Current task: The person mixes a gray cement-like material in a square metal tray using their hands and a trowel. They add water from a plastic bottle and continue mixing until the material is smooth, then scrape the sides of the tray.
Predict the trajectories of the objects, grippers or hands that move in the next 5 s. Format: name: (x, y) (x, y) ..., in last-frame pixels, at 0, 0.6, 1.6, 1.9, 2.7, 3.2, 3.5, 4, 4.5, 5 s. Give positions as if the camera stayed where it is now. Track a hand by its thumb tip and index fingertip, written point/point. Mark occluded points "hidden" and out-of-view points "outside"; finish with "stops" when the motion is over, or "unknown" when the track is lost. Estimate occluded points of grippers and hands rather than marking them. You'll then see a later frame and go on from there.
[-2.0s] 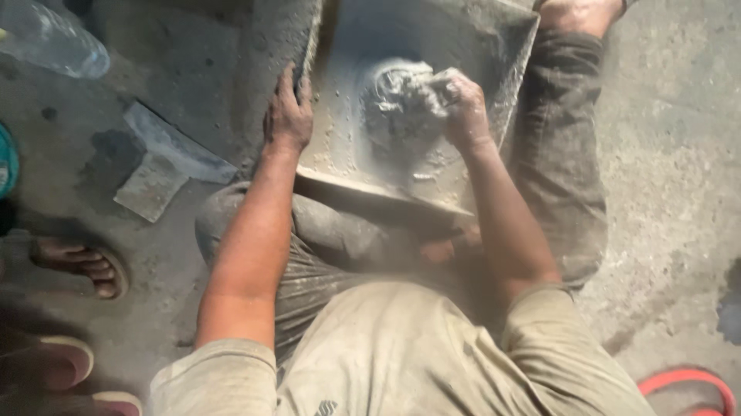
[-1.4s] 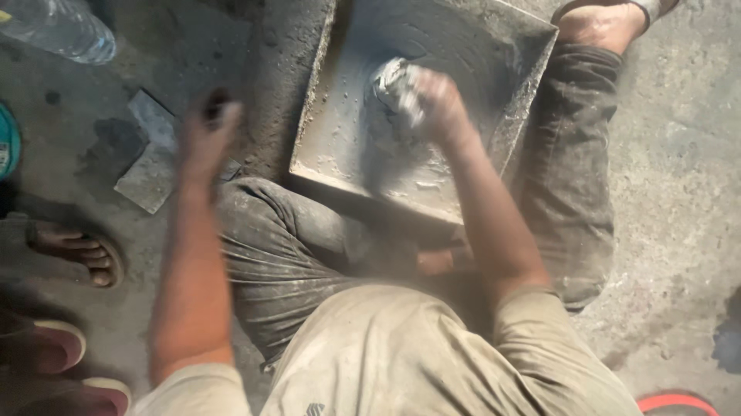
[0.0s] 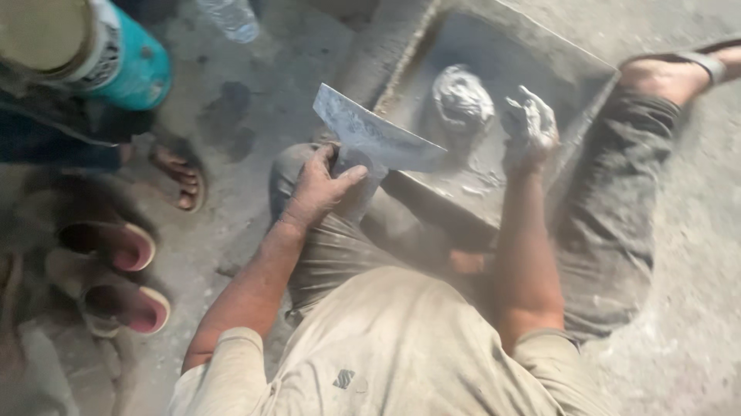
flat metal trowel: (368, 144) (471, 210) (483, 160) (474, 138) (478, 130) (490, 138) (492, 139) (491, 128) (495, 95) (504, 127)
left hand: (366, 168)/(357, 149) (466, 236)/(462, 214) (490, 168)/(472, 163) (460, 140)/(453, 141) (466, 139)/(459, 139) (489, 147)/(465, 142) (481, 145)/(469, 143) (485, 142)/(462, 138) (474, 107)/(469, 109) (499, 138)/(481, 132)
right hand: (530, 107)/(529, 94) (539, 102)/(541, 86) (526, 91)/(530, 86) (519, 96)/(524, 85) (535, 93)/(525, 85) (522, 99)/(513, 90) (519, 105)/(500, 96) (532, 126)/(507, 125) (532, 119)/(522, 103) (605, 91)/(551, 68)

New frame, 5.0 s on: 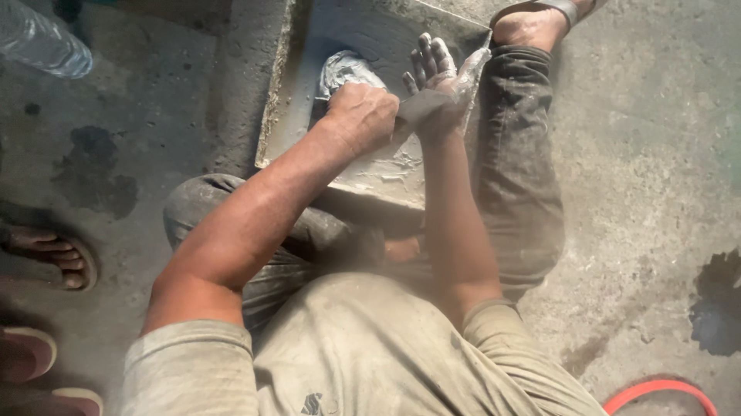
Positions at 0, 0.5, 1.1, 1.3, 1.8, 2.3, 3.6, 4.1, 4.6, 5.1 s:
flat metal trowel: (402, 112) (380, 66) (409, 129) (406, 127) (390, 105) (382, 82) (370, 77) (372, 106) (376, 98) (375, 94)
left hand: (400, 125)/(381, 121) (364, 77)/(358, 82) (392, 131)/(384, 128) (385, 134)/(379, 129) (369, 120)/(360, 116) (362, 106)/(349, 99) (357, 97)/(346, 86) (375, 113)/(359, 97) (376, 114)/(360, 104) (367, 105)/(354, 102)
right hand: (486, 55)/(432, 39) (470, 87)/(417, 66) (446, 73)/(413, 71) (454, 81)/(415, 72) (440, 65)/(428, 60) (426, 81)/(425, 74) (419, 107)/(440, 64) (393, 99)/(409, 46) (411, 82)/(423, 37) (409, 85)/(458, 41)

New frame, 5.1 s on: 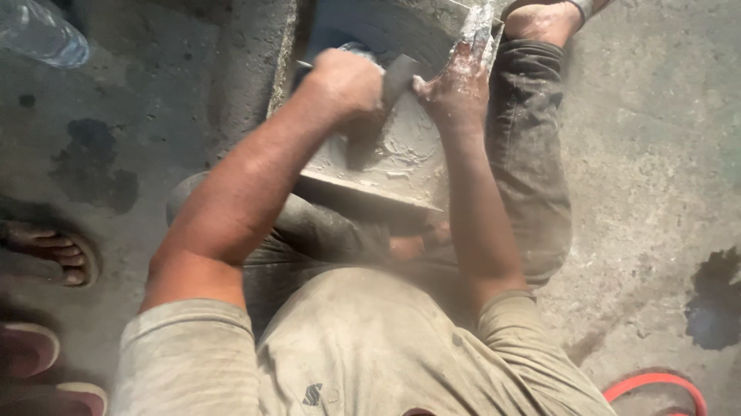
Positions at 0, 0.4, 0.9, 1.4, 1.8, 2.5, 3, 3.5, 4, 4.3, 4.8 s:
flat metal trowel: (386, 90) (383, 98) (379, 86) (404, 135) (390, 105) (385, 90) (377, 82) (378, 59) (342, 42) (367, 57) (392, 80)
left hand: (377, 102)/(363, 97) (368, 115)/(358, 110) (356, 109)/(351, 107) (390, 139)/(381, 139) (384, 116)/(365, 121) (396, 105)/(371, 101) (373, 84)/(363, 78) (385, 75)/(356, 73) (354, 47)/(335, 44) (365, 68)/(345, 56) (378, 81)/(370, 78)
right hand: (419, 79)/(471, 35) (420, 82)/(471, 54) (420, 75)/(441, 66) (442, 61)/(439, 57) (474, 59)/(447, 55) (521, 66)/(472, 28) (533, 83)/(479, 30) (539, 92)/(491, 33) (530, 98)/(485, 42) (376, 176)/(375, 148) (364, 187)/(371, 154)

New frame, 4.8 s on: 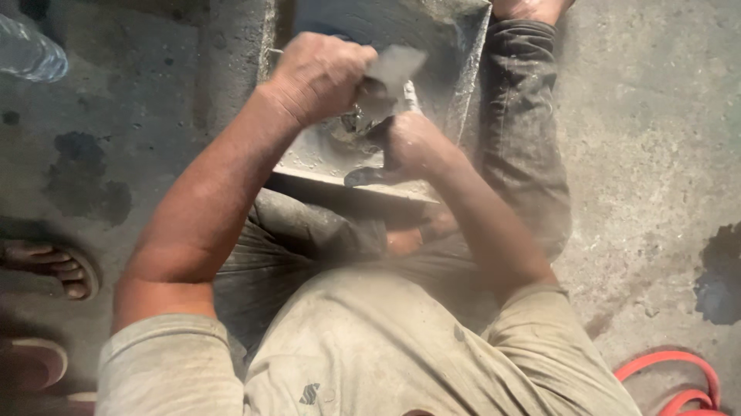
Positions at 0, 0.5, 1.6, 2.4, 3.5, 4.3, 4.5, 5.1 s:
flat metal trowel: (380, 72) (390, 91) (378, 77) (393, 58) (377, 60) (375, 56) (388, 56) (355, 58)
left hand: (366, 75)/(357, 72) (368, 93)/(362, 92) (374, 91)/(371, 79) (374, 62)/(366, 62) (358, 84)/(346, 66) (351, 72)/(343, 65) (386, 76)/(364, 63) (356, 76)/(338, 67)
right hand: (358, 184)/(364, 149) (366, 185)/(389, 144) (422, 160)/(434, 159) (390, 191)/(410, 169) (408, 170)/(433, 172) (400, 179)/(421, 172) (395, 186)/(415, 173) (379, 175)/(378, 146)

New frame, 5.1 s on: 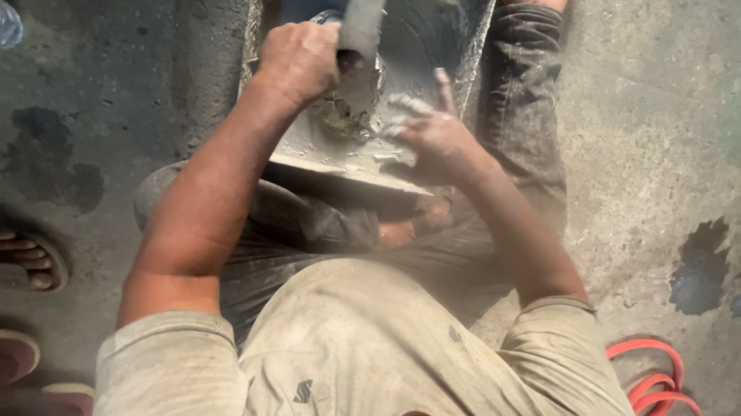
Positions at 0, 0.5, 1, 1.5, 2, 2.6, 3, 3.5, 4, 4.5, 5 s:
flat metal trowel: (355, 40) (382, 70) (394, 87) (401, 91) (396, 86) (383, 90) (364, 27) (387, 88) (381, 57) (368, 53) (346, 43)
left hand: (356, 60)/(336, 49) (384, 88)/(368, 77) (380, 84)/(375, 87) (380, 96)/(371, 94) (375, 92)/(363, 89) (375, 99)/(362, 88) (349, 47)/(337, 41) (391, 97)/(371, 91) (365, 55)/(355, 54) (387, 68)/(377, 52) (361, 54)/(354, 46)
right hand: (377, 167)/(377, 136) (356, 169)/(370, 128) (363, 170)/(363, 97) (385, 176)/(380, 111) (419, 136)/(422, 138) (431, 135)/(432, 121) (398, 174)/(393, 148) (564, 77)/outside (514, 120)/(472, 32) (545, 118)/(495, 36) (569, 135)/(515, 56)

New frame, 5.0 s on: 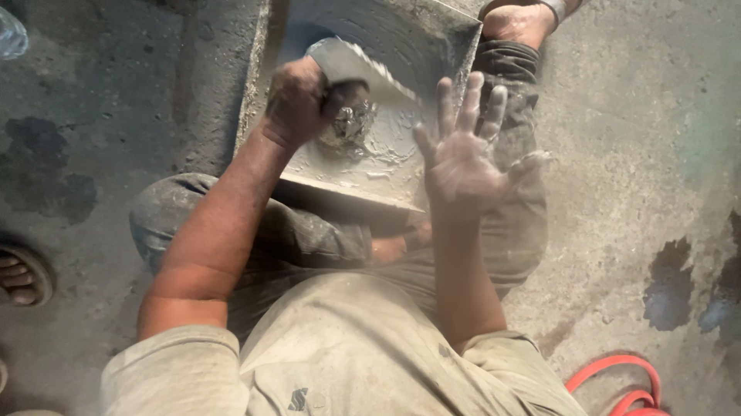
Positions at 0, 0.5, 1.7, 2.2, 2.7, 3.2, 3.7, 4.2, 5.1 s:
flat metal trowel: (351, 72) (370, 94) (379, 122) (374, 96) (392, 114) (396, 114) (393, 118) (382, 79) (398, 72)
left hand: (364, 81)/(357, 74) (387, 104)/(380, 96) (382, 121)/(358, 118) (373, 98)/(358, 97) (380, 119)/(366, 115) (388, 110)/(372, 111) (398, 136)/(398, 128) (379, 93)/(361, 77) (415, 93)/(396, 87)
right hand: (547, 157)/(499, 88) (544, 166)/(500, 95) (405, 196)/(399, 168) (368, 223)/(368, 172) (384, 215)/(385, 186) (407, 183)/(400, 163) (436, 157)/(445, 142) (450, 154)/(496, 85) (536, 170)/(486, 99)

